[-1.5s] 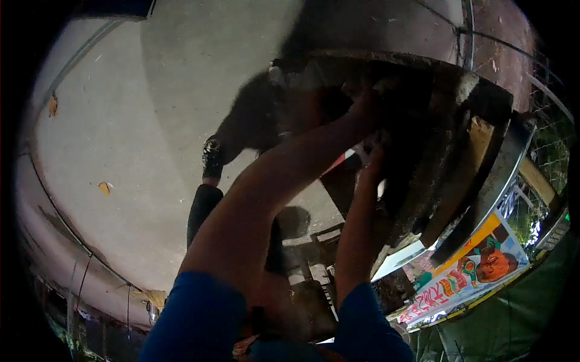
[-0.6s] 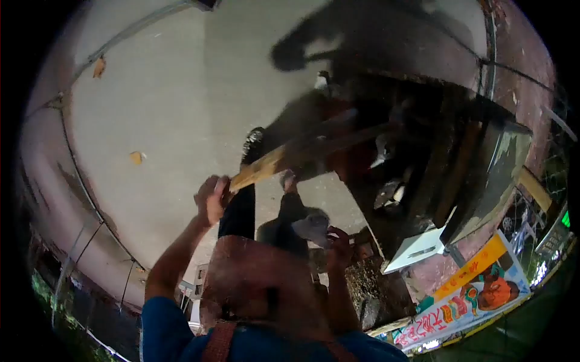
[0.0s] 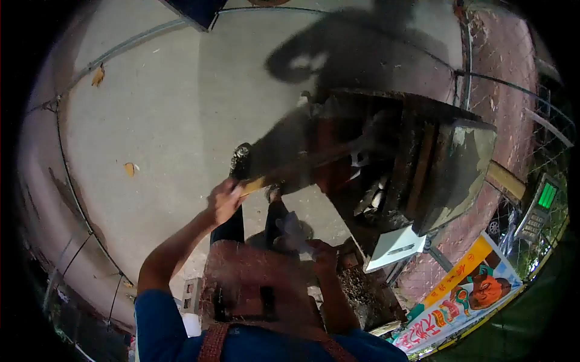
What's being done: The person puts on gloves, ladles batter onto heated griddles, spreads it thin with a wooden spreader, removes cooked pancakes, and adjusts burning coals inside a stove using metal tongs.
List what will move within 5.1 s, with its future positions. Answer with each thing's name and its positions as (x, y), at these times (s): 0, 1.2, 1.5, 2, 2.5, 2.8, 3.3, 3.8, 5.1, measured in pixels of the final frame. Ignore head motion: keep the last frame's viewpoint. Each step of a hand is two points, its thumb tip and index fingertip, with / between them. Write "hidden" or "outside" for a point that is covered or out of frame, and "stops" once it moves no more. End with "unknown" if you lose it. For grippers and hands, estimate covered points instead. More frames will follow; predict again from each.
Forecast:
left hand: (245, 197)/(244, 184) (288, 205)/(292, 200) (213, 278)/(224, 253) (117, 337)/(104, 322) (90, 348)/(86, 341) (87, 339)/(85, 336) (113, 346)/(114, 343) (134, 352)/(136, 352) outside
right hand: (312, 254)/(309, 248) (325, 254)/(322, 245) (267, 294)/(248, 275) (102, 348)/(92, 329) (66, 317)/(67, 316) (82, 337)/(80, 334) (109, 348)/(112, 353) (132, 351)/(136, 350) outside

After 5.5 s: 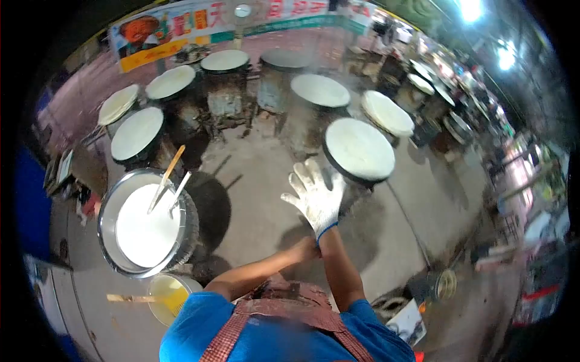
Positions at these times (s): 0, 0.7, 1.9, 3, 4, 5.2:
thin pancake with a browned patch: (170, 82) (170, 82) (171, 86) (131, 58) (119, 105) (119, 105)
left hand: (319, 255)/(321, 251) (232, 114)/(229, 109) (188, 99)/(186, 101) (169, 111)/(167, 114) (177, 122)/(175, 126) (190, 85)/(187, 89)
right hand: (339, 174)/(312, 165) (226, 113)/(234, 117) (185, 65)/(187, 67) (131, 41)/(132, 41) (154, 83)/(152, 83) (195, 35)/(195, 35)

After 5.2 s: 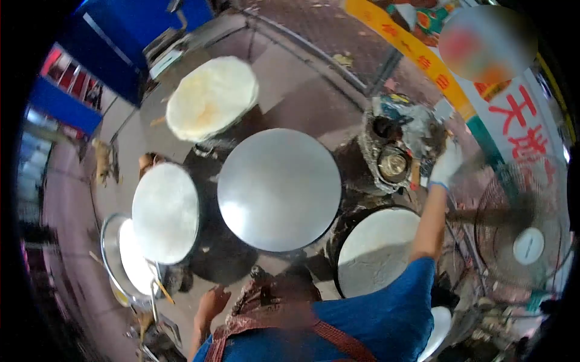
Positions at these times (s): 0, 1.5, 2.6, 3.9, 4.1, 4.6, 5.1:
long-handled metal ladle: (153, 301) (153, 301) (153, 301) (153, 301) (145, 299) (139, 299) (132, 298)
long flat wooden spreader: (159, 283) (159, 283) (159, 283) (161, 284) (148, 280) (142, 296) (143, 300)
round metal griddle plate: (279, 189) (268, 196) hidden (268, 238) stops
small dark rag: (449, 138) (296, 147) hidden hidden hidden hidden hidden
left hand: (228, 295)/(225, 287) (212, 329)/(211, 323) outside (155, 313)/(149, 312) (152, 307)/(152, 307) (141, 302)/(143, 305) (133, 298)/(134, 302)
right hand: (444, 143)/(443, 139) (291, 146)/(291, 140) (248, 285)/(249, 278) (160, 292)/(164, 285) (154, 292)/(156, 290) (144, 302)/(145, 297) (148, 314)/(151, 309)

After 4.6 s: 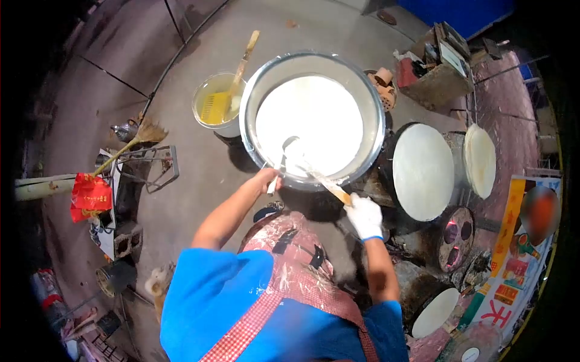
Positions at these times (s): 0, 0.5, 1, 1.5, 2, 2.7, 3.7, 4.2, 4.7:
long-handled metal ladle: (283, 165) (292, 160) outside (329, 109) (438, 230) outside (411, 354) (411, 345) (414, 342)
long flat wooden spreader: (328, 185) (317, 185) (451, 124) (366, 176) (403, 271) outside outside outside outside
left hand: (278, 168)/(278, 175) (287, 158)/(284, 165) (331, 24)/(344, 17) (299, 130)/(302, 128) (416, 234)/(408, 242) outside (411, 344)/(415, 348) (412, 334)/(416, 340) (409, 340)/(415, 337)
right hand: (349, 206)/(356, 203) (328, 216)/(335, 215) (434, 205)/(456, 191) (364, 241)/(374, 231) (372, 313)/(374, 309) outside outside outside outside

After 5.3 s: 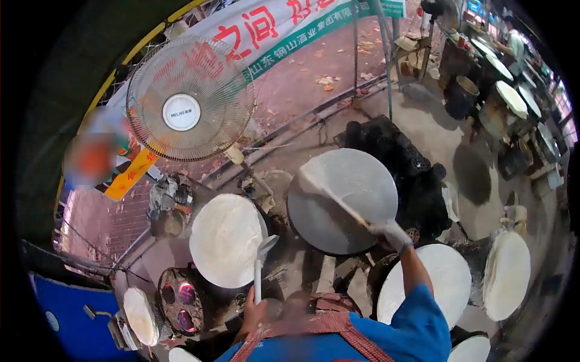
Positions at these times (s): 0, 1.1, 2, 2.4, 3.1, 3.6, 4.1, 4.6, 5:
long-handled metal ladle: (258, 269) (244, 281) (229, 299) (220, 308) (223, 302) (231, 297) (228, 295) (233, 299) (252, 271)
long flat wooden spreader: (343, 205) (326, 184) (384, 273) (324, 265) (330, 250) (369, 239) (392, 199) (335, 237) (350, 223)
left hand: (264, 301)/(253, 285) (258, 313)/(247, 301) (236, 324)/(228, 310) (226, 335)/(217, 318) (226, 331)/(225, 316) (235, 324)/(229, 306) (233, 323)/(227, 308) (234, 318)/(234, 314) (250, 285)/(250, 288)
right hand: (374, 225)/(371, 223) (370, 201)/(367, 198) (411, 315)/(411, 308) (328, 306)/(334, 297) (335, 289)/(340, 281) (360, 277)/(365, 272) (380, 234)/(381, 233) (342, 273)/(347, 266) (372, 256)/(375, 251)

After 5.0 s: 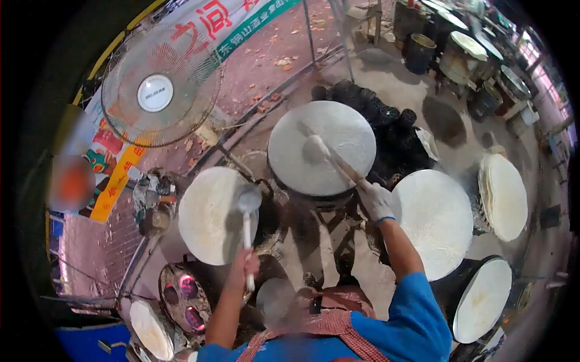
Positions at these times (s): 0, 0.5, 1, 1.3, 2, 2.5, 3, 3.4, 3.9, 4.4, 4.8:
long-handled metal ladle: (247, 231) (290, 181) (267, 250) (263, 295) (233, 332) (197, 252) (196, 265) (181, 288) (196, 322) (246, 332) (367, 336)
long flat wooden spreader: (333, 157) (346, 174) (305, 189) (299, 207) (231, 250) (208, 238) (213, 247) (215, 237) (228, 259) (253, 285) (426, 300)
left hand: (248, 247)/(249, 250) (301, 193)/(295, 195) (263, 260)/(275, 257) (264, 309)/(276, 302) (239, 341)/(244, 337) (204, 251)/(207, 252) (203, 263)/(208, 269) (186, 295)/(188, 286) (204, 338)/(205, 329) (253, 352)/(262, 348) (346, 350)/(362, 349)
right hand: (364, 185)/(365, 180) (363, 216)/(367, 211) (342, 248)/(348, 232) (339, 241)/(341, 231) (273, 268)/(271, 256) (251, 248)/(247, 240) (246, 255)/(244, 247) (253, 256)/(253, 247) (263, 273)/(263, 262) (302, 306)/(300, 293) (430, 339)/(436, 331)

